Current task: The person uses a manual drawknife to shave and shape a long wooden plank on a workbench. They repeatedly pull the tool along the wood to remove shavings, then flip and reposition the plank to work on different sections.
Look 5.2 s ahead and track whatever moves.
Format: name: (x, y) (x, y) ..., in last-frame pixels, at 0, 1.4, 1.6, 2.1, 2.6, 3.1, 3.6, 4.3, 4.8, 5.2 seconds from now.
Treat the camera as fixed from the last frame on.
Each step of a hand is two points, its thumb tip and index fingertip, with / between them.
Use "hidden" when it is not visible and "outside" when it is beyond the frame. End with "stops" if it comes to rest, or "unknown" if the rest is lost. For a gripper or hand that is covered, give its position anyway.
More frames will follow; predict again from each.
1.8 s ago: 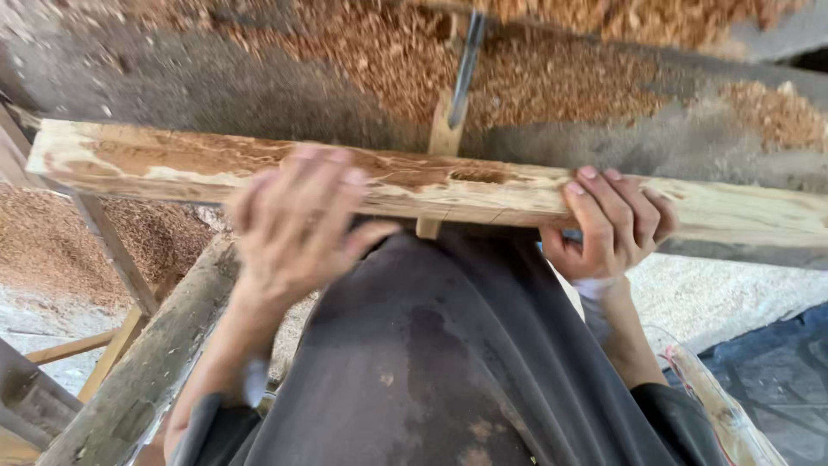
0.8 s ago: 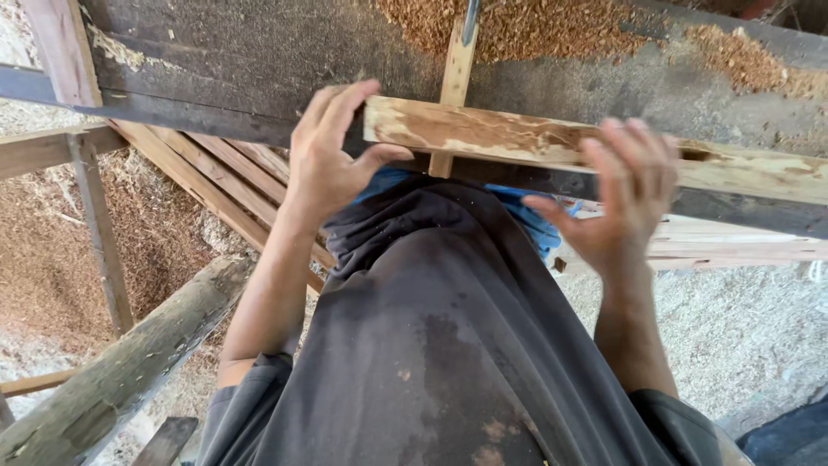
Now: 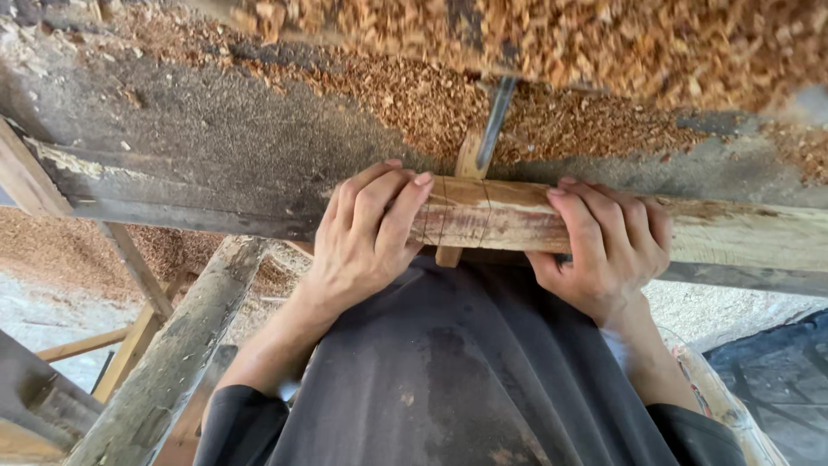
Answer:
long wooden plank with mortise slots: (569, 220) (593, 188) (601, 185) (599, 189) (583, 198) (588, 184) (596, 181) (584, 197) (584, 188) (589, 188)
left hand: (413, 217)/(420, 176) (405, 168)/(428, 140) (406, 166)/(430, 137) (407, 183)/(424, 142) (384, 196)/(401, 164) (389, 178)/(407, 146) (395, 170)/(412, 136) (404, 193)/(421, 162) (411, 184)/(426, 156) (411, 176)/(430, 148)
right hand: (532, 216)/(559, 190) (550, 187)/(570, 157) (552, 184)/(574, 153) (543, 179)/(573, 150) (548, 206)/(571, 174) (567, 192)/(580, 165) (575, 185)/(588, 157) (570, 194)/(585, 172) (565, 200)/(592, 170) (590, 193)/(597, 167)

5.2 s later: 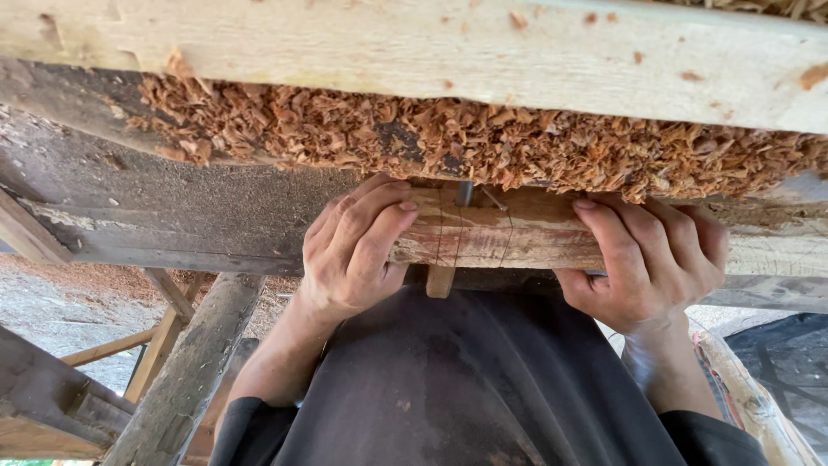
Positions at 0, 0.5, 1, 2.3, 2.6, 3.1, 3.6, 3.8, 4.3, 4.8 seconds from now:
long wooden plank with mortise slots: (576, 233) (574, 227) (579, 231) (561, 227) (574, 219) (583, 240) (542, 240) (537, 226) (571, 236) (568, 231)
left hand: (392, 220)/(406, 202) (389, 218)/(396, 193) (394, 216)/(386, 195) (358, 210)/(364, 189) (361, 207)/(370, 180) (352, 214)/(358, 193) (349, 218)/(359, 193) (351, 211)/(359, 187) (362, 208)/(383, 182) (397, 209)/(402, 178)
right hand: (581, 230)/(587, 205) (562, 229)/(588, 196) (567, 231)/(574, 197) (531, 216)/(552, 194) (548, 215)/(565, 190) (520, 232)/(550, 204) (521, 230)/(547, 208) (524, 233)/(558, 204) (546, 237)/(577, 206) (575, 217)/(608, 190)

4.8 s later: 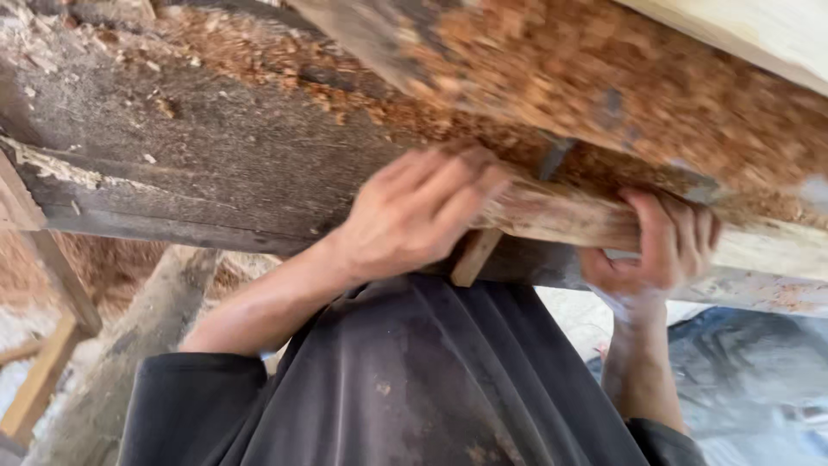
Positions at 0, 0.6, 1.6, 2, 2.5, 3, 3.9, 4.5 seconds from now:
long wooden plank with mortise slots: (615, 223) (666, 292) (617, 321) (631, 307) (607, 340) (600, 366) (591, 289) (597, 244)
left hand: (467, 194)/(495, 162) (461, 276)/(451, 241) (440, 284)/(434, 244) (419, 246)/(430, 263) (421, 367)/(433, 352) (414, 369)/(432, 359) (420, 294)/(430, 264) (434, 248)/(466, 212)
right hand: (596, 216)/(628, 195) (545, 263)/(585, 267) (532, 286)/(606, 278) (552, 278)/(617, 264) (575, 314)/(611, 320) (562, 322)/(603, 320) (570, 268)/(576, 263) (600, 244)/(610, 222)

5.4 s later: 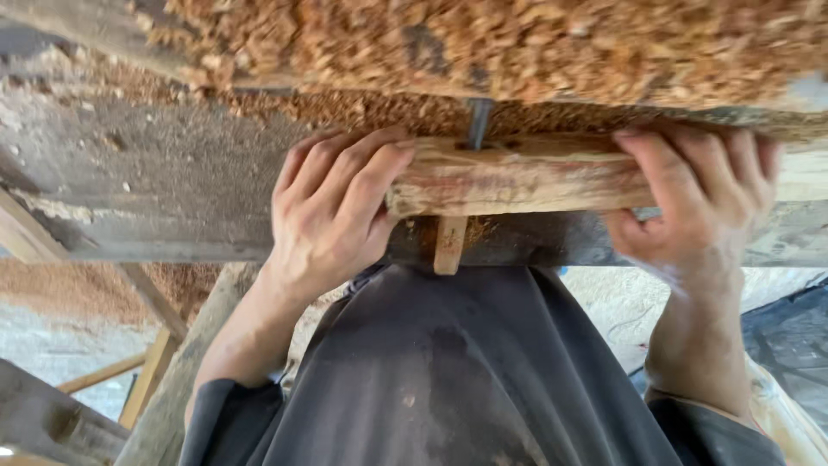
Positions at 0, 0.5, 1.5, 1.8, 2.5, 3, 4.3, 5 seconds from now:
long wooden plank with mortise slots: (595, 172) (645, 207) (597, 321) (582, 357) (468, 380) (355, 402) (280, 265) (259, 230)
left hand: (377, 166)/(395, 135) (377, 219)/(363, 180) (272, 349)/(205, 382) (246, 363)/(179, 404) (482, 361)/(483, 321) (397, 402)/(371, 358) (442, 292)/(404, 236) (400, 253)/(361, 201)
right hand: (619, 171)/(633, 136) (570, 208)/(582, 176) (653, 314)/(634, 264) (620, 368)/(619, 313) unknown

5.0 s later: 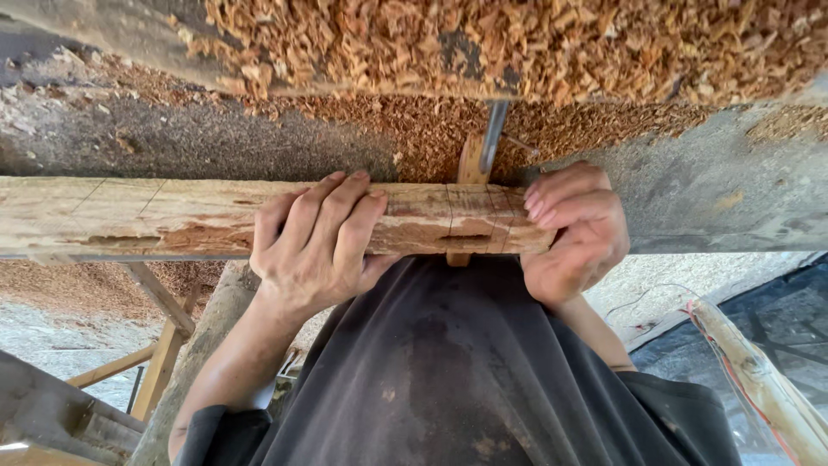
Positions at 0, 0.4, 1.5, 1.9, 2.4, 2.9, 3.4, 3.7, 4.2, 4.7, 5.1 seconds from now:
long wooden plank with mortise slots: (272, 217) (267, 197) (261, 173) (244, 183) (268, 182) (272, 187) (282, 175) (264, 192) (267, 177) (286, 169) (286, 186)
left hand: (410, 238)/(370, 187) (401, 227)/(365, 165) (397, 185)/(365, 129) (382, 186)/(364, 137) (403, 195)/(367, 149) (393, 194)/(377, 148) (405, 188)/(371, 131) (401, 188)/(381, 154) (408, 183)/(387, 138) (420, 177)/(386, 129) (394, 191)/(394, 151)
right hand: (603, 265)/(548, 220) (601, 219)/(550, 203) (623, 161)/(577, 162) (599, 169)/(569, 175) (610, 168)/(575, 173) (622, 170)/(587, 177) (639, 127)/(603, 137) (617, 171)/(586, 184) (635, 151)/(595, 172) (643, 128)/(615, 147) (629, 160)/(605, 164)

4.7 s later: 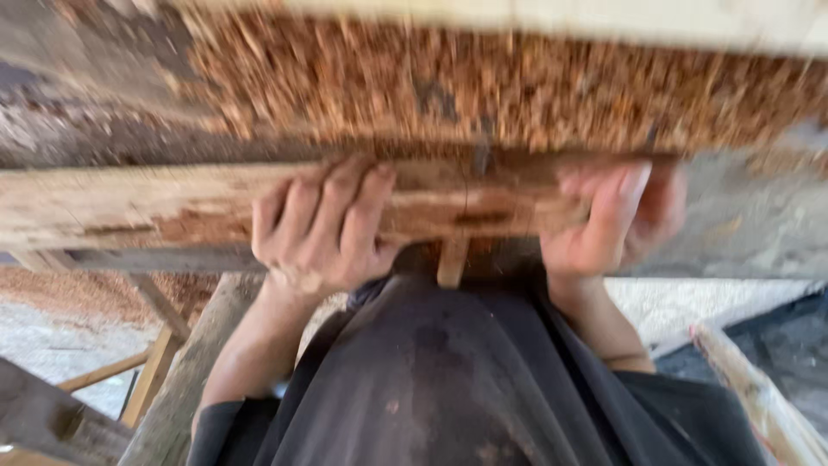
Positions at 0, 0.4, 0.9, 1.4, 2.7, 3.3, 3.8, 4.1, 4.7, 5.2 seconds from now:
long wooden plank with mortise slots: (278, 205) (278, 220) (279, 219) (293, 208) (281, 198) (280, 195) (290, 192) (275, 190) (292, 270) (289, 329)
left hand: (411, 214)/(378, 167) (385, 225)/(387, 187) (427, 231)/(391, 182) (423, 222)/(384, 164) (417, 221)/(372, 171) (394, 221)/(351, 162) (415, 213)/(390, 162) (385, 198)/(349, 154) (418, 256)/(417, 254) (368, 309)/(279, 305)
right hand: (631, 175)/(605, 190) (618, 205)/(594, 206) (628, 200)/(600, 211) (639, 174)/(612, 181) (607, 179)/(586, 183) (590, 174)/(567, 181) (651, 161)/(614, 182) (594, 166)/(566, 182) (560, 292)/(557, 258) (656, 312)/(612, 286)

